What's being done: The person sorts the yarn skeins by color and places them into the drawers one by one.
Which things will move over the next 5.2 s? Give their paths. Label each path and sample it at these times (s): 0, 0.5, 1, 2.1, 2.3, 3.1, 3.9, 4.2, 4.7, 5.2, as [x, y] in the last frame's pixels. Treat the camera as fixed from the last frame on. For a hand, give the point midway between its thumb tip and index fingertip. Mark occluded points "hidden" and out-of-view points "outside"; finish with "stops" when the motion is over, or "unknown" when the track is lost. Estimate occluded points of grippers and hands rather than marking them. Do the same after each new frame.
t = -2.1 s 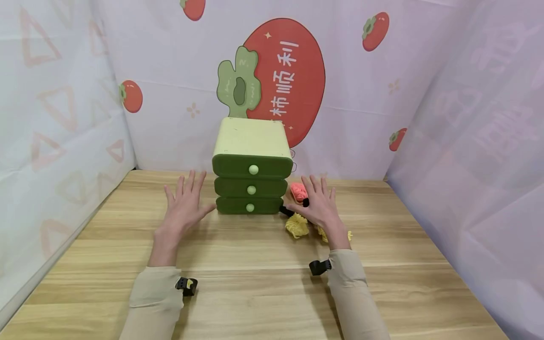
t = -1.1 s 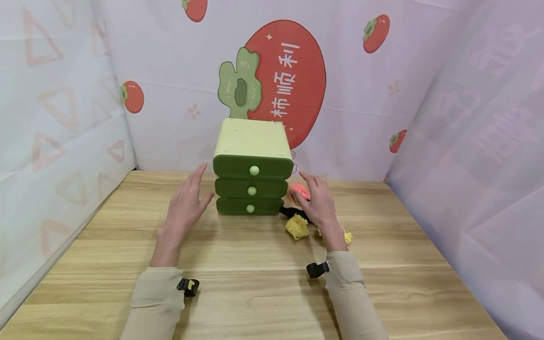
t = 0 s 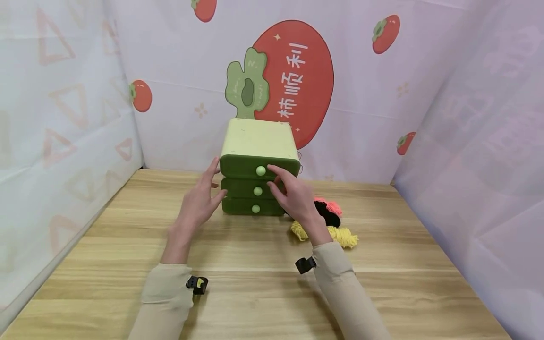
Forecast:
right hand: [268, 176] [260, 172] [259, 172] [259, 178] [259, 179] [259, 183] [265, 184] [275, 183] [293, 175] [312, 165]

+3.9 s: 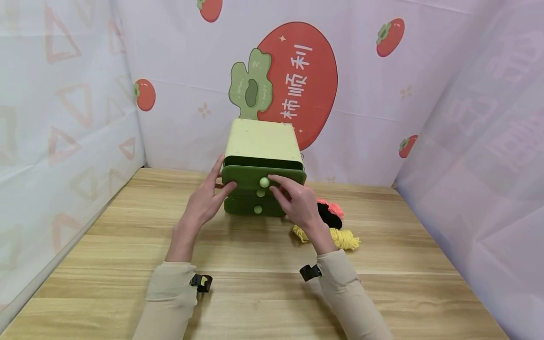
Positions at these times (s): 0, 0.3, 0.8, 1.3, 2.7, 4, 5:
coral pink yarn skein: [309, 195] [309, 195] [309, 195] [309, 195] [309, 195] [302, 197] [307, 181]
right hand: [269, 185] [279, 184] [297, 176] [316, 167] [306, 189] [311, 199] [313, 184]

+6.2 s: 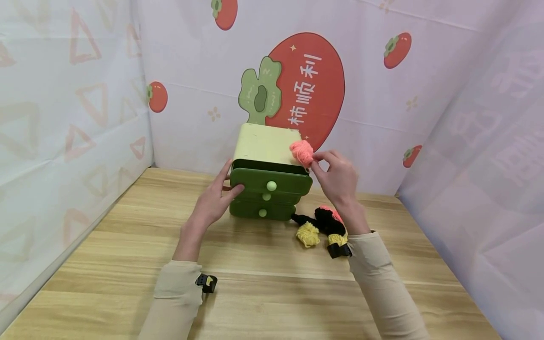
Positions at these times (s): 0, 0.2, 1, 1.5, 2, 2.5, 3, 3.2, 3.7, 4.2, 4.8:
coral pink yarn skein: [303, 154] [291, 154] [263, 163] [261, 163] [262, 163] [261, 166] [260, 170] stops
right hand: [313, 159] [301, 158] [273, 165] [272, 162] [272, 164] [271, 167] [268, 169] [265, 166] [265, 165] [276, 166] [287, 163]

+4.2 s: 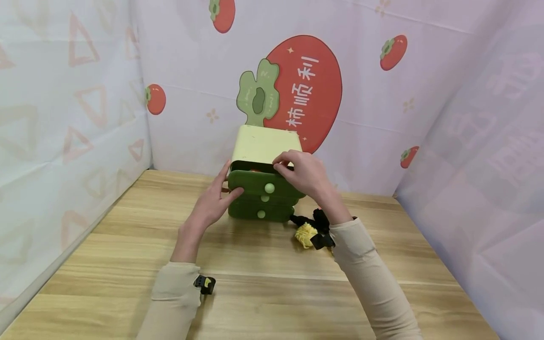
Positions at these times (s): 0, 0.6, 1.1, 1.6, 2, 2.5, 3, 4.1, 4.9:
right hand: [273, 167] [285, 164] [296, 162] [312, 167] [315, 176] [321, 186] [326, 197] [332, 216] [335, 208]

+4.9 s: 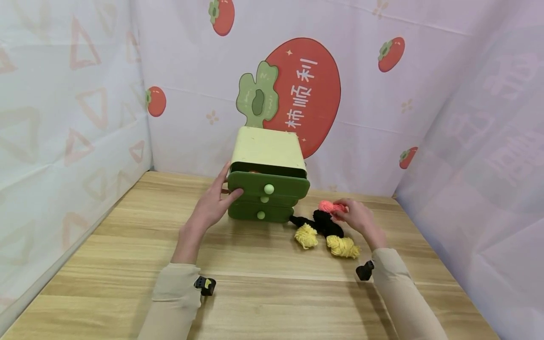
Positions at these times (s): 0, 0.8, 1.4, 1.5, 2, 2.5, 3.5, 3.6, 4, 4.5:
coral pink yarn skein: [332, 208] [326, 191] [321, 178] [320, 174] [307, 166] [293, 168] [278, 168] [278, 168] [270, 168] [266, 170]
right hand: [335, 209] [327, 192] [323, 178] [324, 174] [313, 167] [298, 169] [284, 176] [283, 173] [271, 176] [264, 176]

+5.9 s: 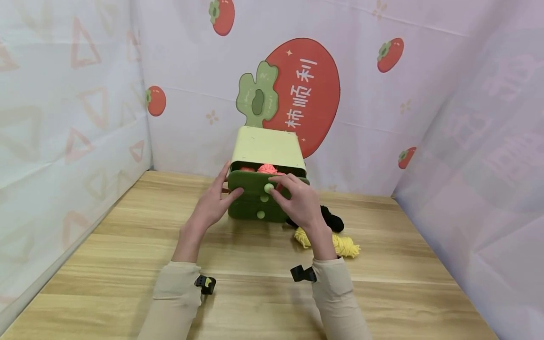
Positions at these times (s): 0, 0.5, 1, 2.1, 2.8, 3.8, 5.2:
right hand: [269, 187] [267, 191] [267, 187] [267, 178] [266, 183] [262, 199] [265, 215]

